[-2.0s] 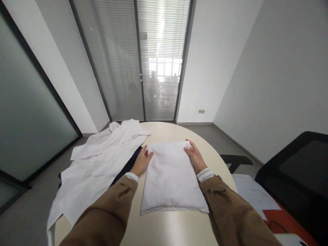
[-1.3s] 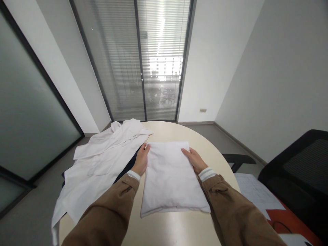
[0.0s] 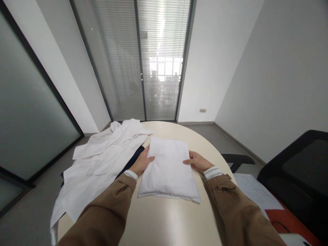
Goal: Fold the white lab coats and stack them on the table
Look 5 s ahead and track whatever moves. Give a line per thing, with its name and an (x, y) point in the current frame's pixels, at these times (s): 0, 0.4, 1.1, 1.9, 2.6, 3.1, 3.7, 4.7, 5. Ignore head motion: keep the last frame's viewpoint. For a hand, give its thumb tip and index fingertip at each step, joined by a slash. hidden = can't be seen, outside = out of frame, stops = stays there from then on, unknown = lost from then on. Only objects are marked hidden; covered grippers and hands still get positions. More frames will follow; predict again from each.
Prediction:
folded white lab coat: (169, 169) (171, 163) (172, 165) (172, 166) (170, 164) (169, 164) (167, 165) (174, 160) (175, 158)
left hand: (156, 159)/(156, 145) (154, 158)/(155, 150) (152, 155)/(150, 155) (153, 156)/(154, 152) (148, 155)/(150, 153) (148, 156)/(150, 154) (162, 167)/(166, 157) (153, 159)/(158, 150) (158, 161)/(158, 152)
right hand: (183, 163)/(179, 155) (184, 157)/(181, 148) (185, 157)/(183, 152) (186, 156)/(183, 150) (158, 177)/(157, 170) (157, 174)/(157, 173) (165, 164)/(164, 158) (165, 171)/(163, 159) (174, 169)/(170, 157)

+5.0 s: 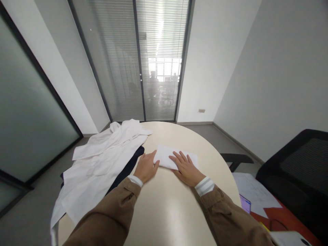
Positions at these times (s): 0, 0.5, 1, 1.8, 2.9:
folded white lab coat: (175, 158) (178, 156) (189, 143) (197, 140) (197, 140)
long-sleeved white lab coat: (101, 159) (101, 159) (101, 159) (101, 159) (101, 149)
left hand: (158, 161)/(158, 152) (160, 163)/(160, 152) (160, 165)/(160, 156) (158, 164)/(159, 155) (119, 136)/(118, 136)
right hand: (174, 169)/(170, 157) (175, 167)/(171, 155) (182, 147)/(183, 141) (179, 145)/(179, 141) (177, 154)/(177, 149)

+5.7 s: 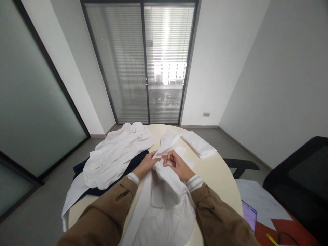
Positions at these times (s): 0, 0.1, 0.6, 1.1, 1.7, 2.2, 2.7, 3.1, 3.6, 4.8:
long-sleeved white lab coat: (165, 190) (165, 189) (163, 185) (162, 182) (161, 184) (163, 168) (165, 167) (165, 167) (168, 162) (172, 166)
left hand: (162, 158)/(162, 152) (158, 159)/(159, 156) (149, 155)/(148, 144) (158, 161)/(151, 149) (152, 164)/(154, 156) (140, 139)/(141, 143) (139, 146)/(138, 136) (141, 143)/(140, 137) (146, 158)/(149, 156) (154, 172)/(161, 169)
right hand: (164, 165)/(167, 160) (169, 161)/(170, 157) (173, 160)/(178, 153) (172, 157)/(171, 161) (176, 157)/(177, 149) (205, 144)/(201, 138) (202, 151)/(200, 145) (204, 141)/(202, 139) (187, 174)/(182, 172) (194, 171)/(196, 178)

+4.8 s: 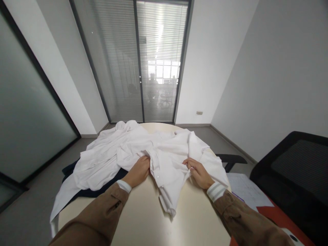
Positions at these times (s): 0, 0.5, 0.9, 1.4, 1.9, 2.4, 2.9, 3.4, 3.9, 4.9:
long-sleeved white lab coat: (168, 163) (167, 168) (169, 173) (172, 174) (170, 174) (170, 164) (171, 159) (171, 162) (164, 179) (164, 179)
left hand: (150, 169)/(157, 166) (147, 167)/(146, 174) (140, 162)/(139, 159) (136, 169)/(139, 169) (135, 163)/(131, 163) (136, 170)/(136, 164) (137, 168)/(136, 168) (123, 156)/(123, 159) (137, 192)/(141, 174) (103, 172)/(108, 168)
right hand: (189, 167)/(191, 173) (184, 174)/(184, 175) (193, 179)/(183, 177) (170, 196)/(168, 175) (168, 182)/(167, 166) (173, 175)/(171, 176) (174, 170)/(173, 167) (178, 177)/(174, 170) (178, 207)/(166, 189) (175, 205)/(173, 188)

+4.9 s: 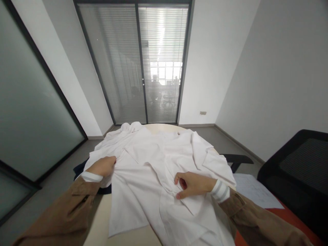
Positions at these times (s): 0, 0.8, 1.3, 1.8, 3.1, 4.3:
left hand: (110, 170)/(115, 167) (162, 167)/(165, 158) (162, 178)/(170, 158) (165, 186)/(173, 179) (132, 141)/(131, 140) (169, 177)/(172, 167)
right hand: (178, 201)/(177, 186) outside/(147, 223) outside unknown

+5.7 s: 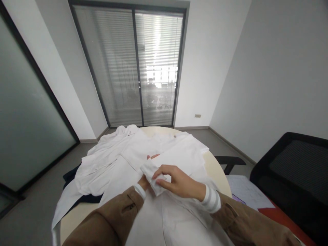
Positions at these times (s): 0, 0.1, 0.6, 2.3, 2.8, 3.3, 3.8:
long-sleeved white lab coat: (165, 184) (164, 185) (165, 184) (165, 185) (165, 183) (163, 180) (162, 175)
left hand: (151, 154)/(160, 154) (148, 153)/(158, 153) (158, 160)/(159, 152) (146, 169)/(147, 164) (135, 140)/(132, 138) (140, 133)/(137, 132) (143, 130)/(141, 127)
right hand: (157, 181)/(153, 179) (158, 184)/(152, 175) (202, 156)/(202, 155) (205, 156)/(200, 150) (197, 144)/(199, 148) (186, 139)/(187, 134) (176, 136)/(178, 134)

